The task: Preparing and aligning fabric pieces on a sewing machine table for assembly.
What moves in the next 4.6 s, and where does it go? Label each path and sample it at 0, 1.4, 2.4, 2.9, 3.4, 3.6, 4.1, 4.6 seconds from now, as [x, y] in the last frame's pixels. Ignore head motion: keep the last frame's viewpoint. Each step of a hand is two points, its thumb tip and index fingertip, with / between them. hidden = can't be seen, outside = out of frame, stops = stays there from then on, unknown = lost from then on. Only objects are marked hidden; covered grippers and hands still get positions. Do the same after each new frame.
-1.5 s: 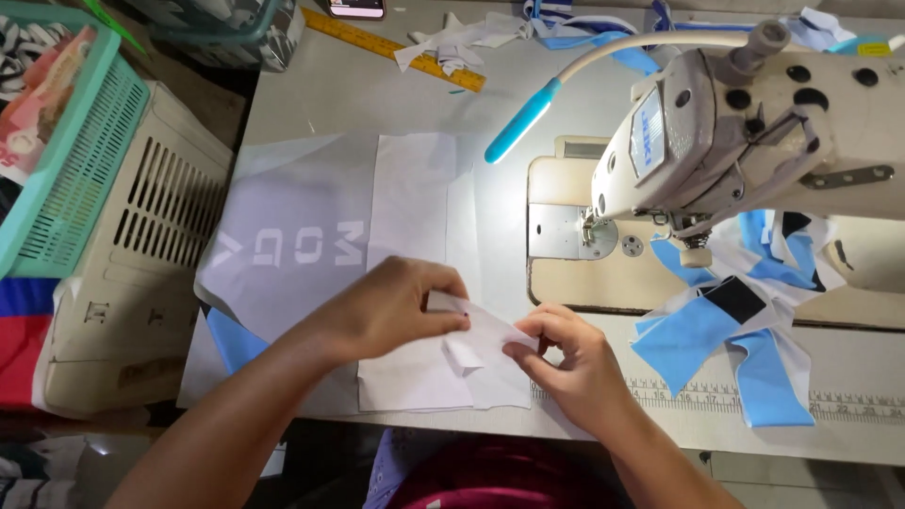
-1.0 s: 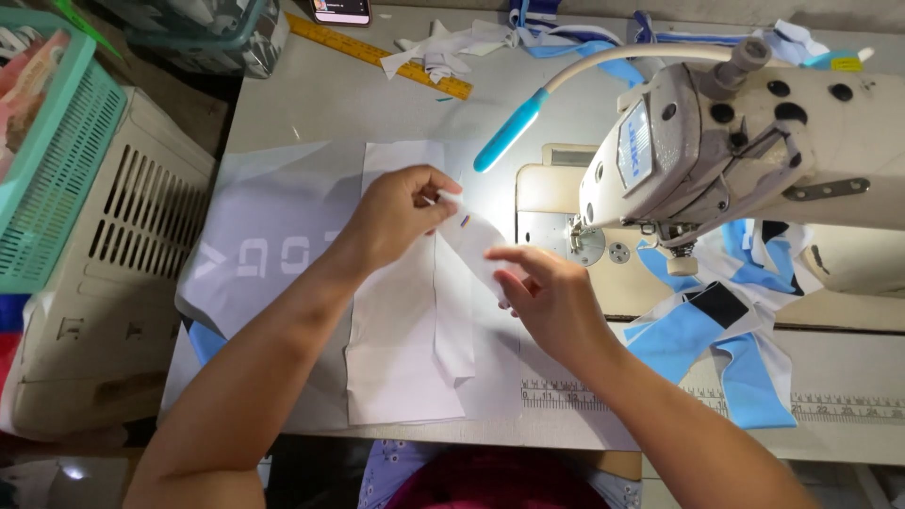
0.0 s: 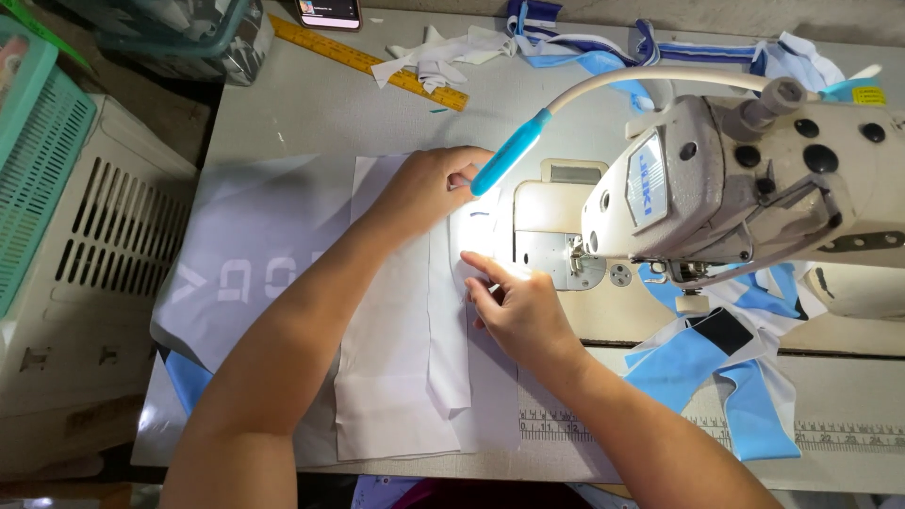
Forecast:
white tapered fabric strip: [433, 58] [461, 33] [444, 365] [488, 389] [500, 392] [507, 390] [508, 374] [497, 365]
left hand: [475, 193]/[490, 159] outside/[471, 2] [428, 290]/[366, 332] [470, 471]/[411, 462] [492, 369]/[496, 360] [487, 372]/[491, 377] [494, 354]/[498, 352] [472, 342]/[487, 336]
right hand: [475, 285]/[467, 259] [466, 331]/[450, 311] [513, 355]/[499, 349] [514, 323]/[489, 305] [518, 358]/[510, 341] [520, 356]/[505, 342] [530, 338]/[496, 324] [515, 362]/[512, 354]

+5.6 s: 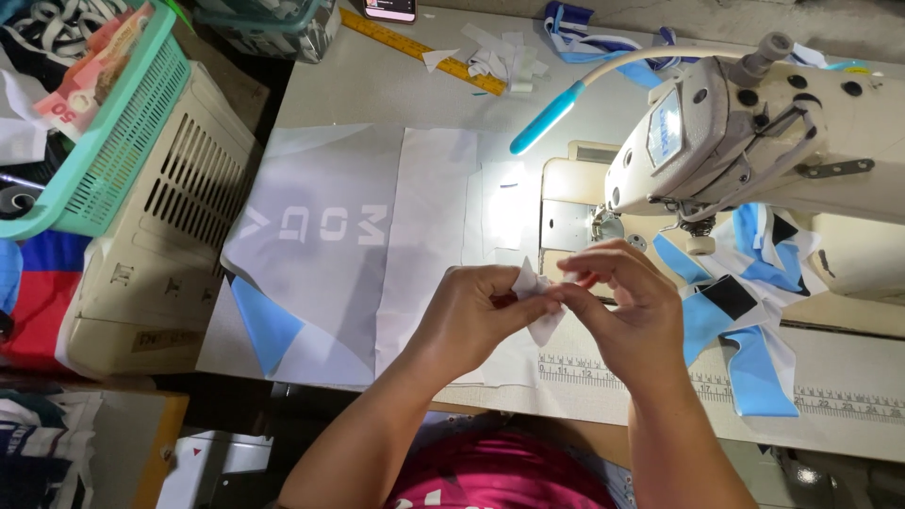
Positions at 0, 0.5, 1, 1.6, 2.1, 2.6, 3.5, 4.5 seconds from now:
white tapered fabric strip: [537, 300] [511, 298] [504, 285] [509, 274] stops
pale green fabric strip: hidden hidden hidden [511, 53] [527, 65] [521, 24] [498, 284] [480, 209]
left hand: [549, 305]/[546, 299] [519, 268]/[504, 281] [516, 256]/[489, 259] [492, 160]/[491, 146] [530, 45]/[529, 36] [518, 25]/[514, 15] [473, 218]/[488, 222] [477, 145]/[482, 131]
right hand: [551, 283]/[561, 265] [523, 347]/[542, 281] [506, 330]/[499, 301] [548, 351]/[543, 320] [557, 338]/[545, 324] [559, 338]/[546, 324] [512, 357]/[511, 322] [477, 272]/[469, 246]

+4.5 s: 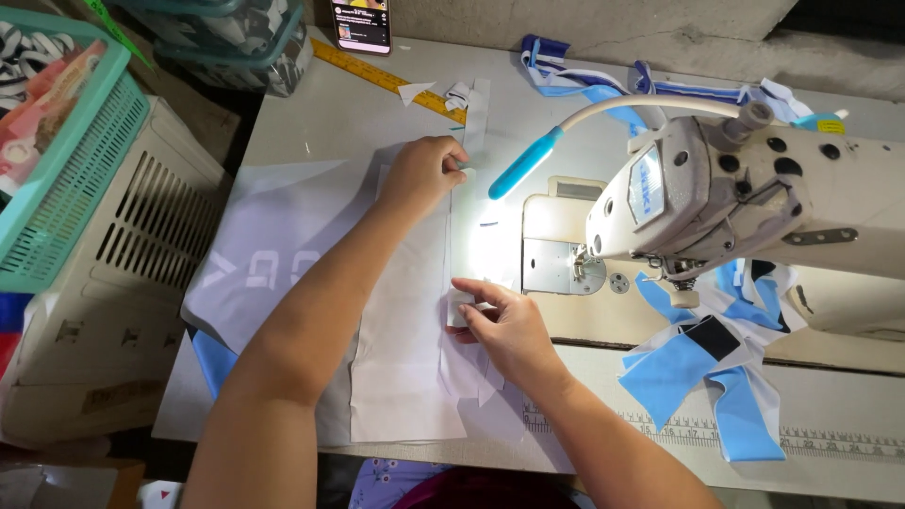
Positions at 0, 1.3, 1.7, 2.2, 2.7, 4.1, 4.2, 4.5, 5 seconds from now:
pale green fabric strip: [478, 116] [478, 108] [485, 176] [508, 363] [481, 367] [480, 240] [481, 239] [482, 237] [475, 253]
left hand: [459, 178]/[464, 164] [477, 114]/[478, 117] [473, 148]/[479, 163] [414, 388]/[415, 419] [481, 438]/[474, 358] [485, 162]/[468, 170] [480, 158]/[467, 170] [479, 172]/[475, 170] [473, 158]/[476, 150]
right hand: [462, 312]/[453, 284] [463, 382]/[429, 365] [534, 296]/[524, 282] [509, 346]/[490, 338] [483, 364]/[461, 370] [474, 256]/[474, 221] [474, 254]/[474, 218] [467, 256]/[469, 220] [466, 321]/[441, 309]

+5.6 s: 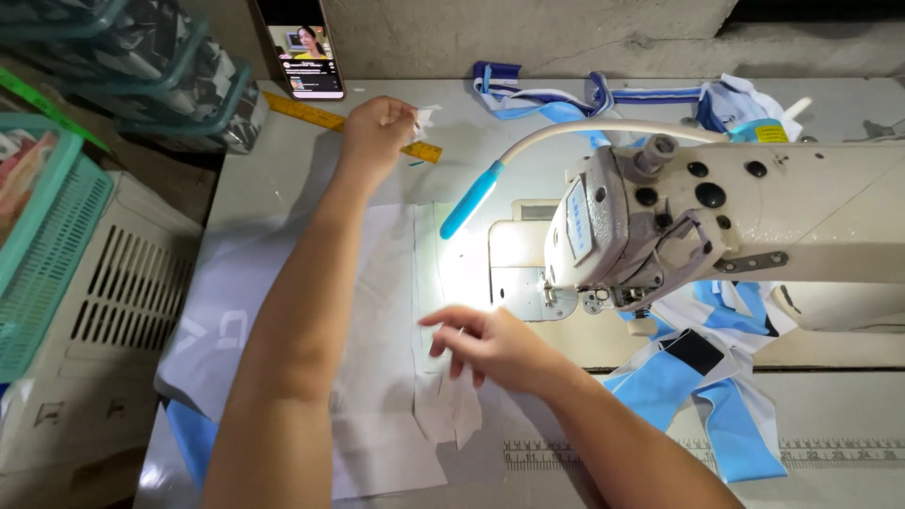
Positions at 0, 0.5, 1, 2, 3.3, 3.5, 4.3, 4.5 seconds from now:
white fabric piece with dark striped edge: [423, 122] [420, 258] [443, 284] [433, 320] [464, 251] stops
small white fabric triangle: [371, 134] [371, 134] [371, 134] [371, 134] [371, 134] [371, 134] [361, 88] [358, 103]
left hand: [413, 120]/[417, 117] [409, 242]/[411, 247] [448, 260]/[444, 240] [424, 307]/[433, 295] [444, 221]/[443, 205] [441, 232]/[446, 216] [378, 122]/[386, 116] [367, 135]/[380, 131]
right hand: [438, 335]/[423, 325] [440, 314]/[443, 281] [438, 320]/[442, 283] [431, 355]/[422, 326] [475, 297]/[477, 271] [471, 296]/[474, 271] [434, 379]/[416, 357] [429, 383]/[413, 362]

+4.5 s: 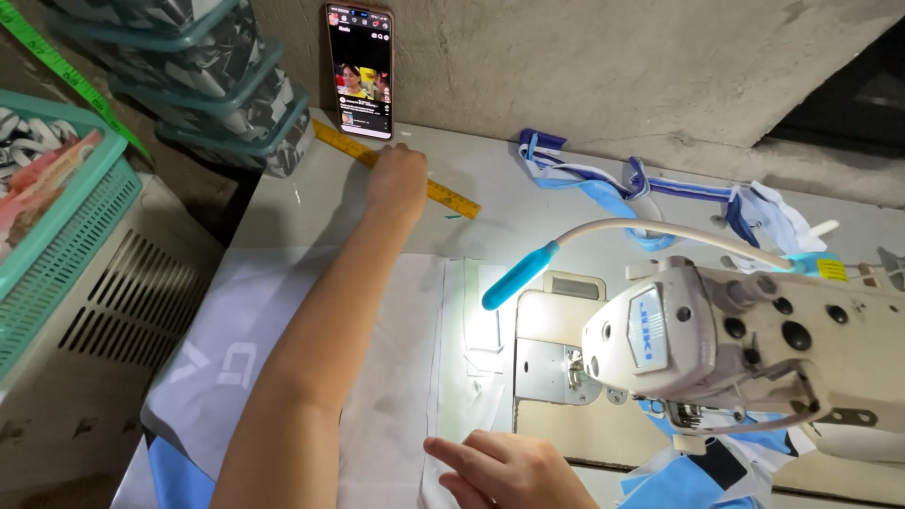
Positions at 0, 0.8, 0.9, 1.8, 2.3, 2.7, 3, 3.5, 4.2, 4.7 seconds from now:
small white fabric triangle: [400, 147] [443, 409] outside hidden hidden hidden hidden hidden hidden hidden
small white fabric piece with striped trim: hidden hidden hidden hidden hidden hidden hidden hidden [860, 508] outside
left hand: [403, 180]/[416, 177] [434, 410]/[434, 413] outside outside outside outside outside outside outside outside
right hand: [447, 472]/[432, 445] outside outside outside outside outside outside outside outside outside/[496, 478]

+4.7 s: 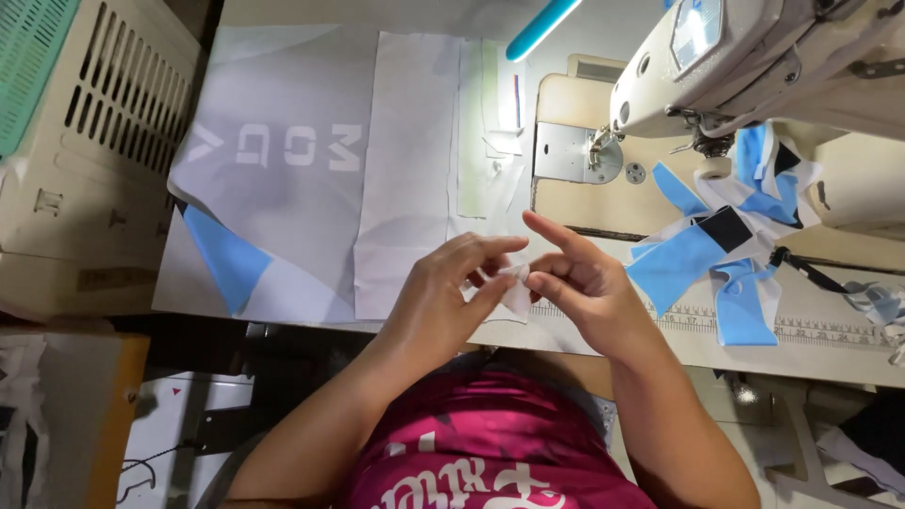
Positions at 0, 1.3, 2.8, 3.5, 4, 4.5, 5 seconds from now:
bundle of small fabric scraps: [877, 303] [877, 303] [877, 303] [877, 303] [877, 303] [877, 303] [903, 302]
small white fabric piece with striped trim: [516, 283] [479, 282] [489, 287] [515, 284] [515, 276] [515, 300] [516, 294]
left hand: [511, 282]/[523, 243] [466, 290]/[476, 290] [461, 285]/[476, 296] [508, 292]/[517, 263] [507, 286]/[515, 255] [512, 297]/[515, 286] [514, 295]/[522, 263]
right hand: [531, 280]/[527, 213] [505, 287]/[484, 266] [519, 285]/[505, 228] [529, 273]/[527, 222] [523, 261]/[516, 214] [556, 259]/[560, 207] [893, 294]/[897, 271]

